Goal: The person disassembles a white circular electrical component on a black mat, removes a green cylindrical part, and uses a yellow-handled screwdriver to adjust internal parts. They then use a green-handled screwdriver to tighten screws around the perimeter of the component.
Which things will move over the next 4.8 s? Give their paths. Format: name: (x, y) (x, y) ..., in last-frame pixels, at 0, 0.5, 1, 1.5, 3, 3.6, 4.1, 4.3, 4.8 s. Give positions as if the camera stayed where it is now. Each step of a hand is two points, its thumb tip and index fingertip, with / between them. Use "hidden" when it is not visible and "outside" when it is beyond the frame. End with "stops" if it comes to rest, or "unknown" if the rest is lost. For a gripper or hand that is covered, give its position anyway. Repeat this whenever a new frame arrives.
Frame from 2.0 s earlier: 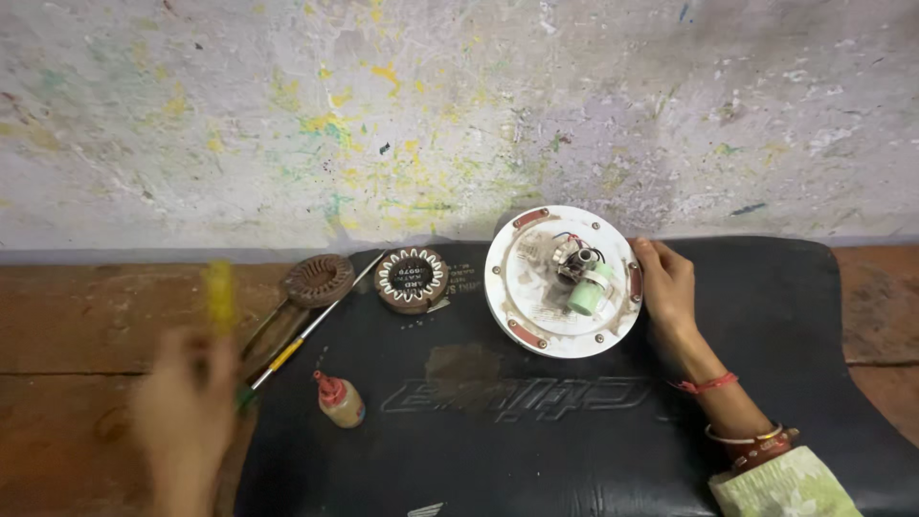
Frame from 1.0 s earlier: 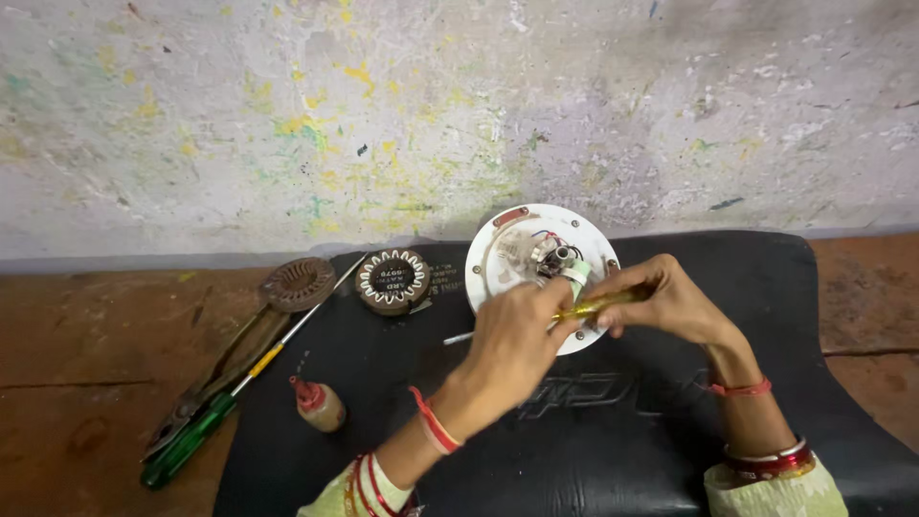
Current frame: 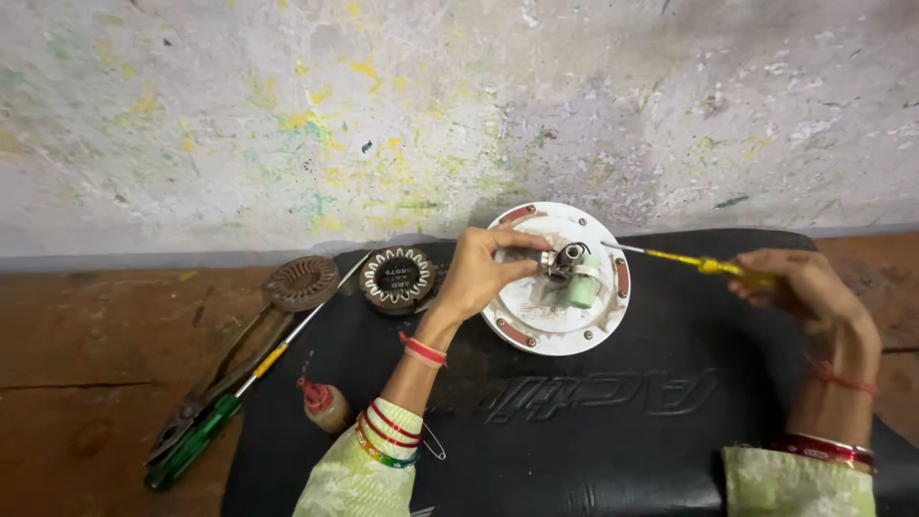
yellow-handled screwdriver: (707, 266) (697, 309) (657, 346) stops
left hand: (535, 268)/(545, 245) (548, 269)/(549, 240) (557, 272)/(554, 244) (558, 280)/(553, 246) (545, 259)/(563, 238) (562, 260)/(559, 242) (558, 257)/(553, 245) (560, 254)/(556, 247) (556, 250)/(551, 248)
right hand: (748, 261)/(738, 264) (713, 330)/(723, 323) (677, 277)/(683, 273) (579, 251)/(571, 239) (576, 238)/(572, 239) (585, 235)/(592, 257) (575, 253)/(580, 256) stops

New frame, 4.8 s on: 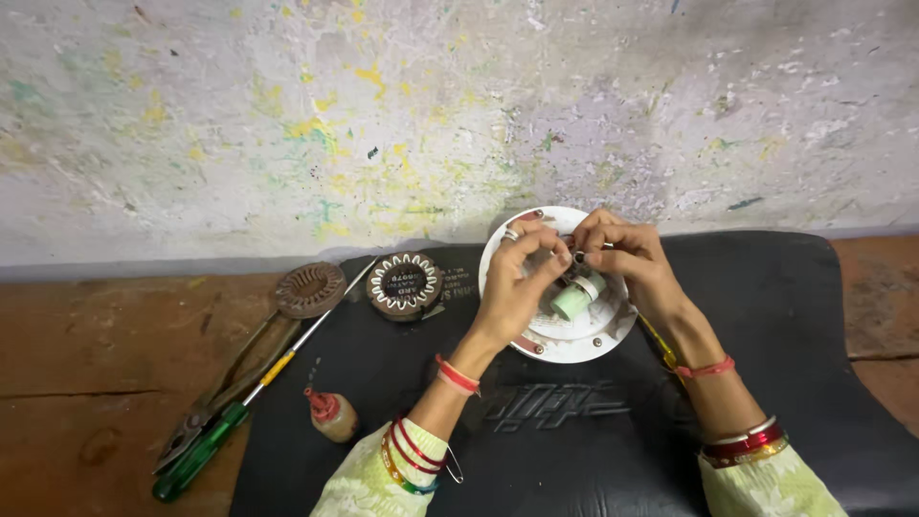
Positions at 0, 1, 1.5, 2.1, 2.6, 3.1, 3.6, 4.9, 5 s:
green cylindrical capacitor: (577, 296) (577, 296) (594, 296) (597, 298) (597, 293) (605, 287) (603, 291) (604, 281) (602, 278)
left hand: (569, 261)/(563, 259) (567, 265)/(565, 258) (572, 271)/(570, 269) (576, 287)/(567, 280) (582, 288)/(589, 246) (571, 281)/(580, 254) (572, 285)/(564, 224) stops
right hand: (589, 263)/(595, 268) (583, 243)/(585, 238) (609, 221)/(606, 219) (606, 260)/(597, 261) (603, 254)/(604, 258) (617, 225)/(611, 231) (604, 254)/(600, 258) (604, 251)/(602, 241) (602, 247)/(601, 237)

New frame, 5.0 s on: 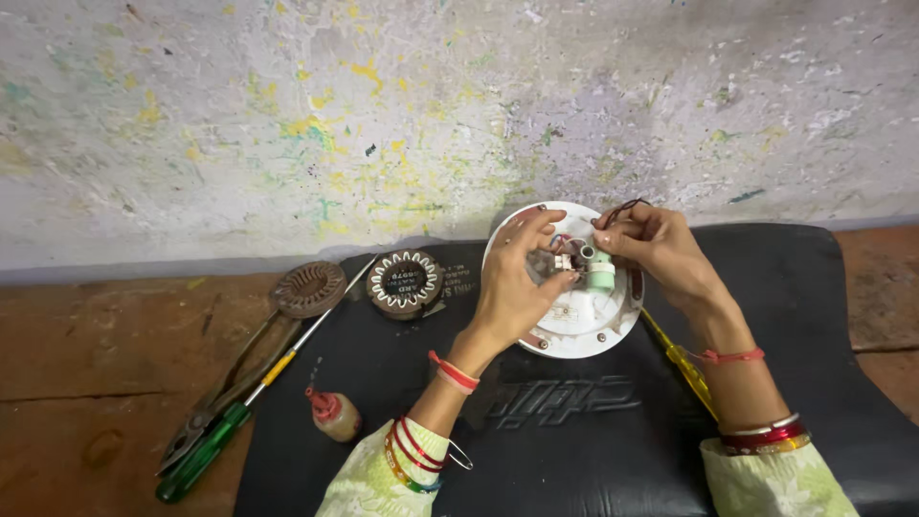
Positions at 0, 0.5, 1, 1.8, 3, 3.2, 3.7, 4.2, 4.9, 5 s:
green cylindrical capacitor: (600, 270) (596, 267) (596, 270) (582, 299) (627, 393) (627, 393) (638, 431) (675, 294) (684, 320) (684, 320)
left hand: (572, 280)/(561, 213) (567, 277)/(561, 220) (565, 277)/(559, 242) (564, 272)/(557, 244) (578, 278)/(568, 248) (575, 276)/(565, 245) (578, 280)/(567, 247) (554, 273)/(556, 238) (564, 280)/(553, 226) (571, 280)/(558, 215)
right hand: (600, 238)/(598, 229) (603, 235)/(606, 229) (616, 229)/(605, 226) (599, 248)/(602, 252) (607, 264)/(621, 263) (599, 379)/(617, 345) (607, 438)/(627, 405) (668, 302)/(678, 288) (689, 379)/(702, 361) (715, 371)/(719, 358)

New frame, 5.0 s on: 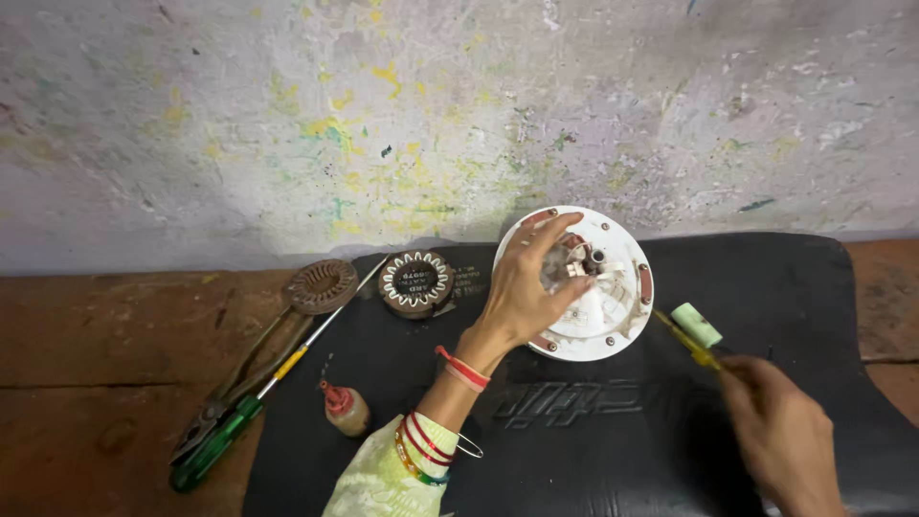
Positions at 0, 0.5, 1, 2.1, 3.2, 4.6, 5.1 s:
yellow-handled screwdriver: (705, 356) (707, 336) (684, 358) (691, 356) (668, 384) (666, 385) (661, 386)
left hand: (587, 282)/(577, 217) (580, 274)/(579, 234) (572, 260)/(573, 247) (584, 281)/(564, 227) (587, 280)/(592, 242) (588, 280)/(596, 243) (586, 280)/(599, 245)
right hand: (730, 378)/(734, 365) (709, 380)/(717, 357) (692, 388)/(698, 366) (706, 386)/(696, 373) (688, 407)/(692, 393) (693, 407)/(679, 396) (680, 408)/(679, 388)

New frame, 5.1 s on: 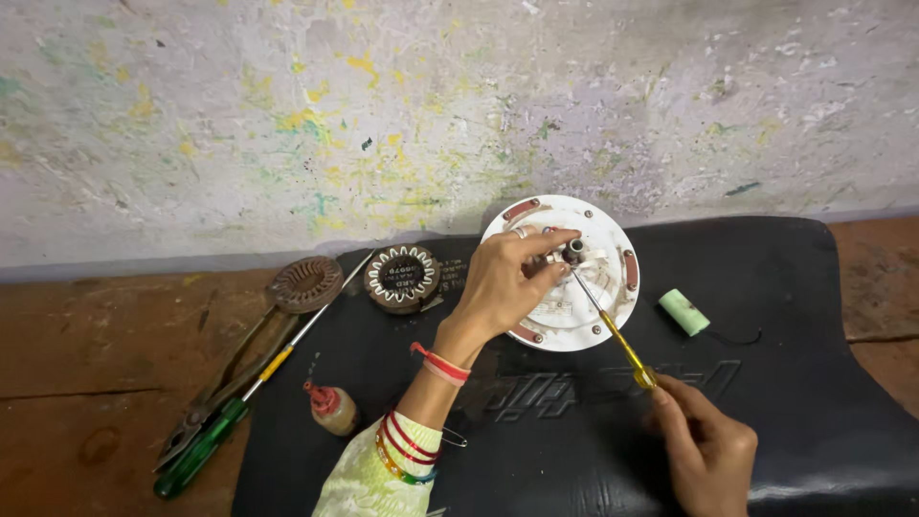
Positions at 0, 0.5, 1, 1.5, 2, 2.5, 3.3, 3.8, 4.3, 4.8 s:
yellow-handled screwdriver: (642, 373) (633, 361) (644, 281) (630, 298) (629, 301) (624, 316) (626, 298) (624, 292) (617, 287) (631, 289)
white circular fan motor housing: (560, 273) (556, 271) (541, 265) stops
left hand: (565, 271)/(576, 235) (555, 260)/(558, 224) (523, 239)/(508, 206) (525, 245)/(507, 206) (529, 245)/(505, 208) (529, 246)/(508, 207) stops
right hand: (662, 394)/(662, 374) (655, 379)/(639, 359) (668, 279)/(648, 269) (650, 302)/(632, 286) (652, 320)/(637, 288) (630, 329)/(635, 293) (640, 310)/(650, 302) (636, 301)/(639, 288) (624, 298)/(626, 281) (625, 287)/(633, 281)

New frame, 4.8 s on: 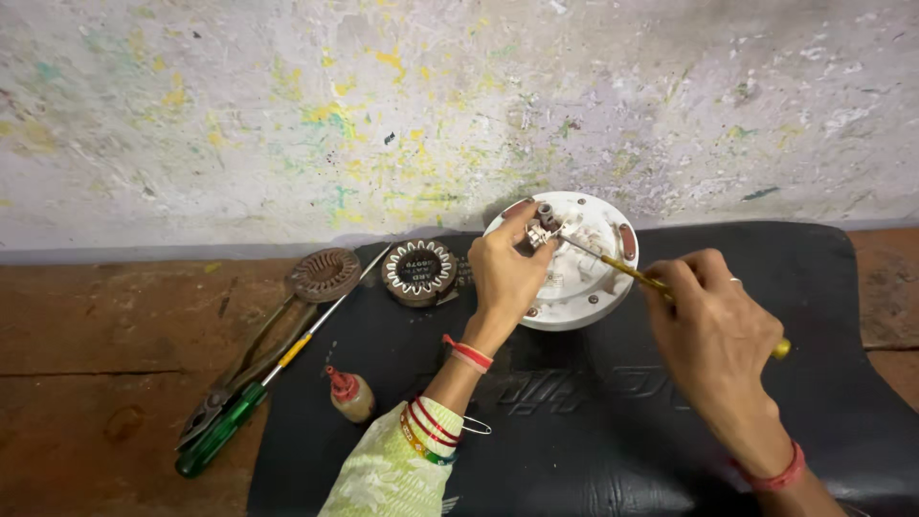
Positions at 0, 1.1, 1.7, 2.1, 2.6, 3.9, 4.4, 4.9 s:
yellow-handled screwdriver: (652, 284) (642, 364) stops
right hand: (646, 283)/(654, 277) (606, 300)/(608, 295) (566, 240)/(572, 230) stops

